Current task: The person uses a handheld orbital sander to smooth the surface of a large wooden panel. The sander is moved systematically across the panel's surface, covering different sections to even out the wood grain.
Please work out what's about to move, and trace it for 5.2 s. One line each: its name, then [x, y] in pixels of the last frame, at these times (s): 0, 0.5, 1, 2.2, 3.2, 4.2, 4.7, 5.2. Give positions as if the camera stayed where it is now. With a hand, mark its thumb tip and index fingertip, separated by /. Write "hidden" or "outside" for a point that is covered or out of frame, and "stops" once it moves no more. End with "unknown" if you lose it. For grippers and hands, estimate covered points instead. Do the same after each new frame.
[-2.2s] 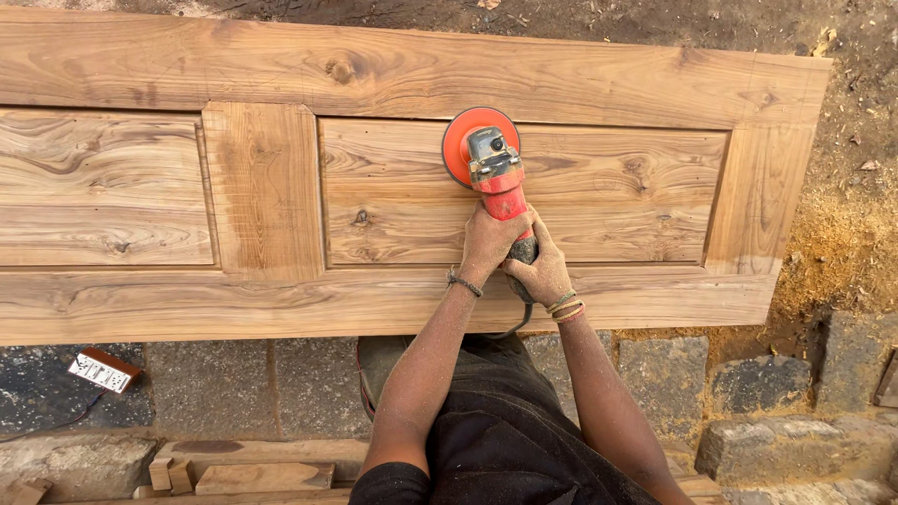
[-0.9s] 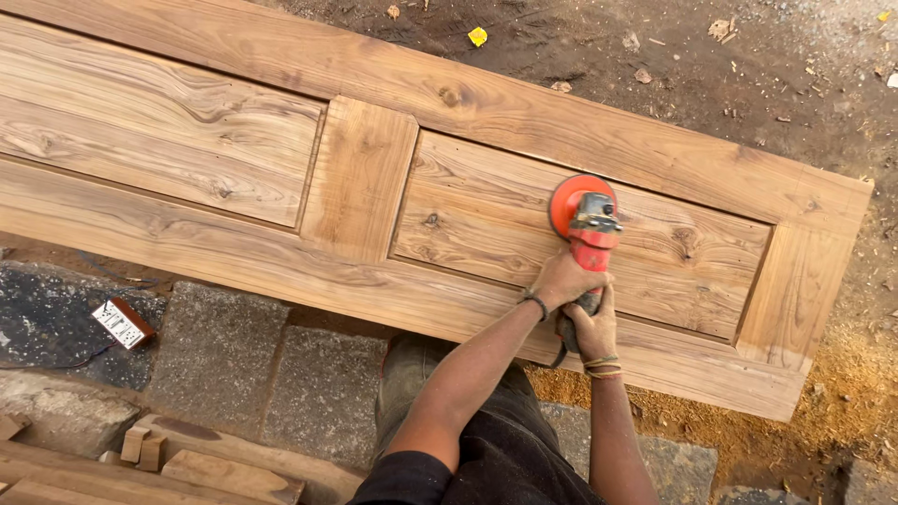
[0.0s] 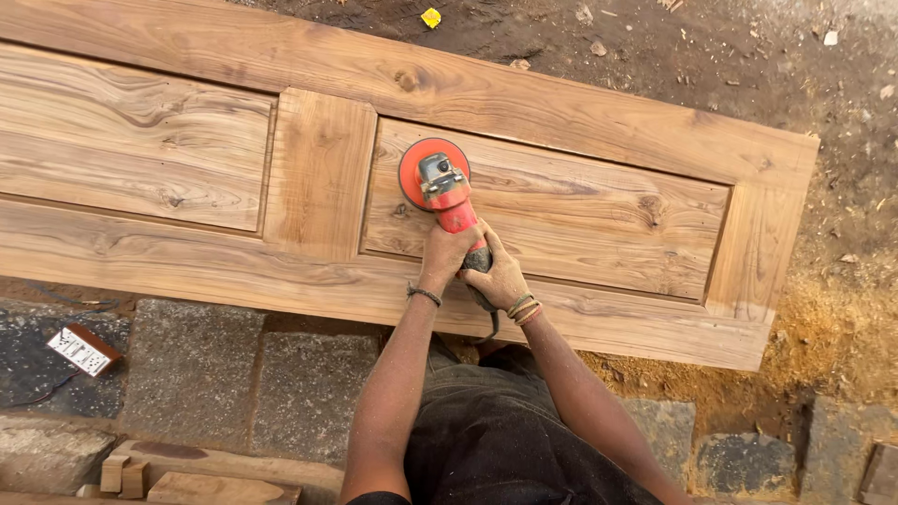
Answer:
red handheld disc sander: [446, 196] [550, 219] [605, 228] [696, 233] [434, 190] [596, 207] [643, 217] [669, 223]
left hand: [483, 228]/[473, 232] [585, 250]/[562, 246] [639, 260]/[612, 256] [719, 270]/[684, 257] [466, 217]/[454, 207] [631, 236]/[609, 232] [677, 250]/[642, 243] [703, 255]/[673, 246]
right hand: [462, 273]/[483, 222] [560, 294]/[577, 244] [615, 301]/[630, 254] [684, 295]/[694, 269] [455, 263]/[470, 213] [612, 277]/[621, 232] [655, 287]/[666, 244] [678, 291]/[690, 250]

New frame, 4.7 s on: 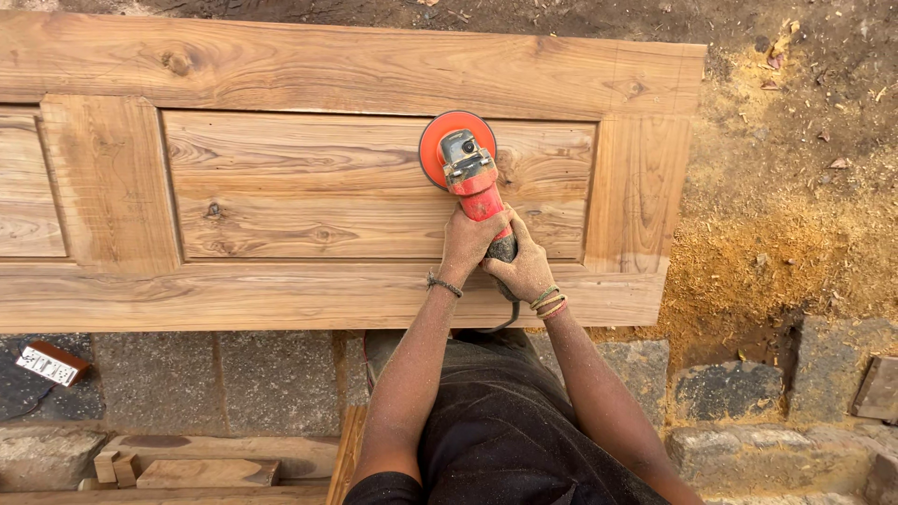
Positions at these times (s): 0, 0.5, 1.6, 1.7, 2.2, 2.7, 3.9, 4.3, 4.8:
red handheld disc sander: [471, 178] [507, 180] [620, 192] [620, 193] [513, 194] [327, 197] [397, 195] [466, 194] [595, 203]
left hand: [510, 214]/[485, 206] [544, 216]/[521, 206] [642, 234]/[609, 219] [642, 237]/[607, 220] [538, 238]/[509, 223] [359, 230]/[352, 225] [434, 225]/[424, 219] [501, 227]/[482, 219] [619, 249]/[596, 241]
right hand: [485, 263]/[509, 206] [517, 262]/[543, 208] [599, 267]/[620, 235] [599, 269]/[620, 238] [502, 275]/[520, 244] [346, 279]/[370, 229] [418, 275]/[438, 217] [479, 275]/[502, 221] [575, 279]/[594, 251]

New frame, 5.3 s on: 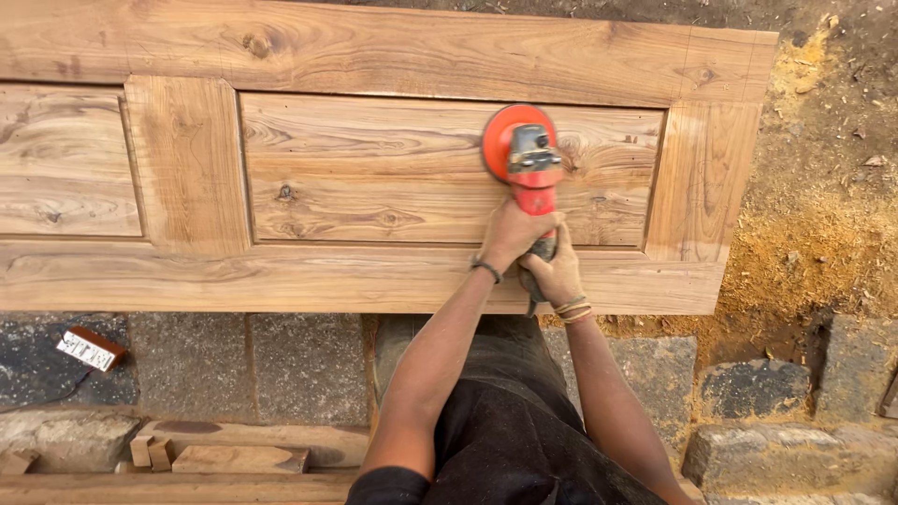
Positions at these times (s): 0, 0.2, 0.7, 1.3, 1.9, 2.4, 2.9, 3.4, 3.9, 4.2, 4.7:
red handheld disc sander: [533, 175] [448, 167] [355, 192] [519, 187] [591, 187] [632, 185] [644, 181] [638, 224] [642, 199] [587, 199] [491, 189]
left hand: [560, 217]/[544, 217] [481, 202]/[466, 199] [396, 214]/[386, 209] [557, 220]/[532, 209] [626, 223]/[596, 213] [662, 225]/[623, 208] [677, 219]/[635, 210] [671, 266]/[628, 247] [662, 244]/[621, 223] [611, 244]/[577, 221] [517, 232]/[490, 213]
right hand: [522, 255]/[544, 224] [455, 247]/[483, 201] [384, 265]/[398, 206] [531, 267]/[554, 214] [593, 265]/[619, 217] [626, 263]/[652, 222] [636, 259]/[655, 230] [633, 301]/[653, 267] [618, 273]/[632, 248] [571, 273]/[588, 245] [483, 266]/[504, 237]

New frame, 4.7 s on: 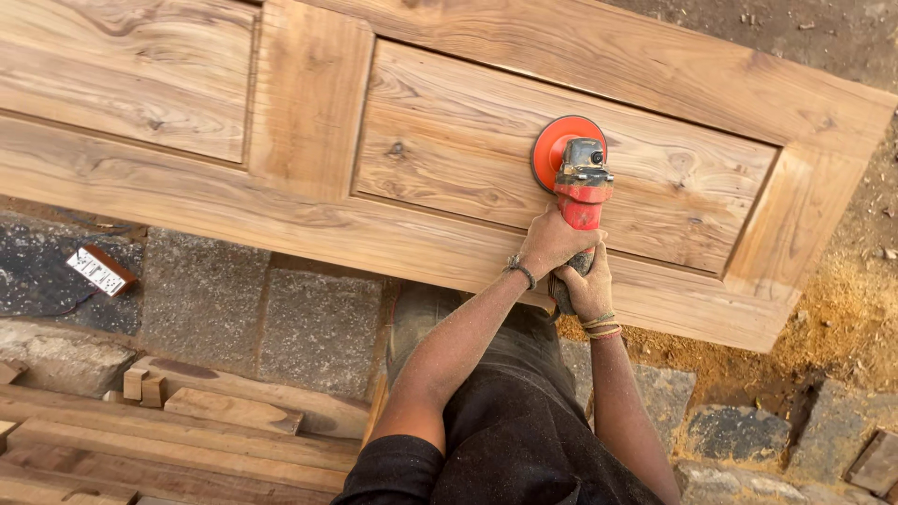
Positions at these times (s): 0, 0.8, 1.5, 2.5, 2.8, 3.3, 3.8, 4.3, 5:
red handheld disc sander: [579, 189] [403, 130] [399, 203] [413, 171] [444, 180] [400, 155] [461, 174] [510, 183] [572, 195]
left hand: [603, 236]/[568, 213] [435, 165]/[417, 158] [432, 234]/[410, 225] [448, 204]/[426, 196] [472, 219]/[456, 214] [440, 191]/[419, 181] [497, 212]/[474, 201] [550, 221]/[521, 208] [610, 236]/[577, 222]
right hand: [558, 264]/[580, 239] [403, 212]/[429, 180] [412, 278]/[434, 243] [426, 251]/[451, 218] [448, 263]/[472, 237] [417, 241]/[444, 187] [470, 259]/[500, 204] [518, 269]/[546, 214] [575, 276]/[601, 227]

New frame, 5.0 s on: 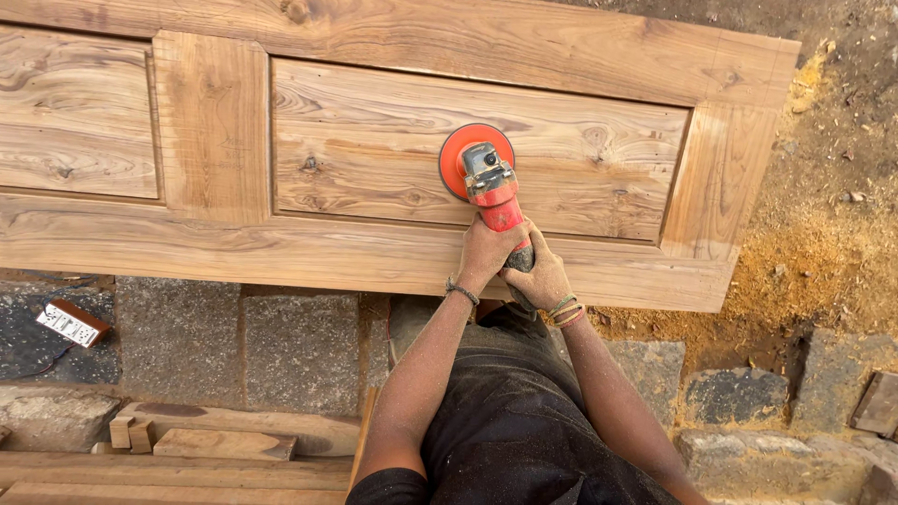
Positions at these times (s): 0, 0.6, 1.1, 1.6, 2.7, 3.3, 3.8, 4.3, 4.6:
red handheld disc sander: [491, 191] [551, 192] [633, 204] [639, 206] [423, 189] [652, 204] [594, 205] [320, 174] [323, 192]
left hand: [529, 226]/[502, 216] [586, 230]/[556, 221] [662, 245]/[637, 236] [660, 255]/[637, 240] [464, 217]/[455, 209] [679, 246]/[652, 235] [614, 254]/[585, 229] [365, 209]/[358, 203] [360, 224]/[355, 218]
right hand: [502, 269]/[526, 218] [555, 270]/[580, 222] [617, 279]/[643, 247] [609, 278]/[629, 256] [456, 266]/[472, 209] [630, 277]/[653, 249] [567, 279]/[584, 258] [340, 259]/[366, 215] [340, 277]/[368, 229]

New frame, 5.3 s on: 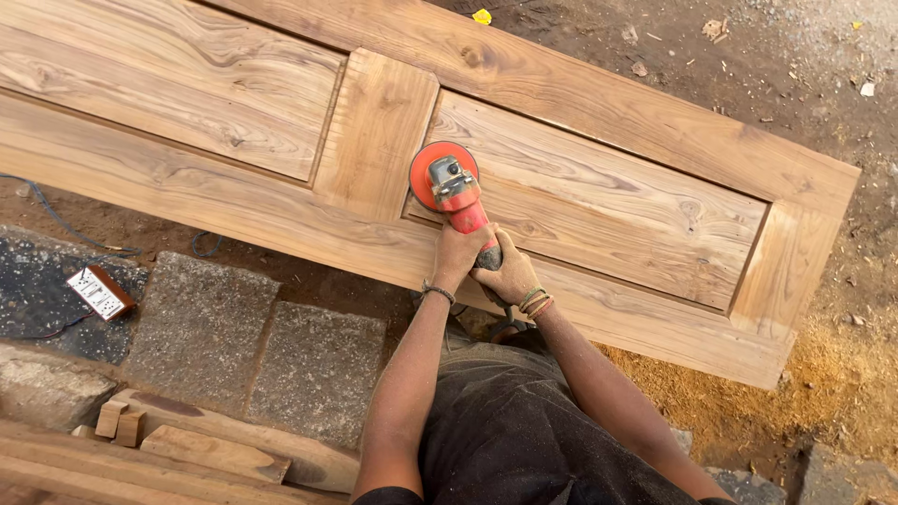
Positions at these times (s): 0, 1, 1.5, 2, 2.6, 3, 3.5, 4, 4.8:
red handheld disc sander: [456, 196] [574, 224] [613, 230] [641, 233] [688, 246] [734, 258] [788, 283] [687, 249] [496, 193]
left hand: [494, 224]/[474, 224] [611, 254]/[580, 249] [651, 262]/[623, 261] [677, 264]/[647, 258] [722, 282]/[690, 274] [761, 296]/[727, 284] [801, 325]/[765, 301] [709, 291]/[667, 269] [533, 221]/[512, 220]
right hand: [471, 269]/[491, 227] [587, 297]/[600, 257] [625, 301]/[637, 260] [653, 304]/[664, 263] [694, 316]/[707, 280] [728, 323]/[740, 300] [762, 335]/[774, 319] [666, 311]/[681, 292] [518, 268]/[532, 229]

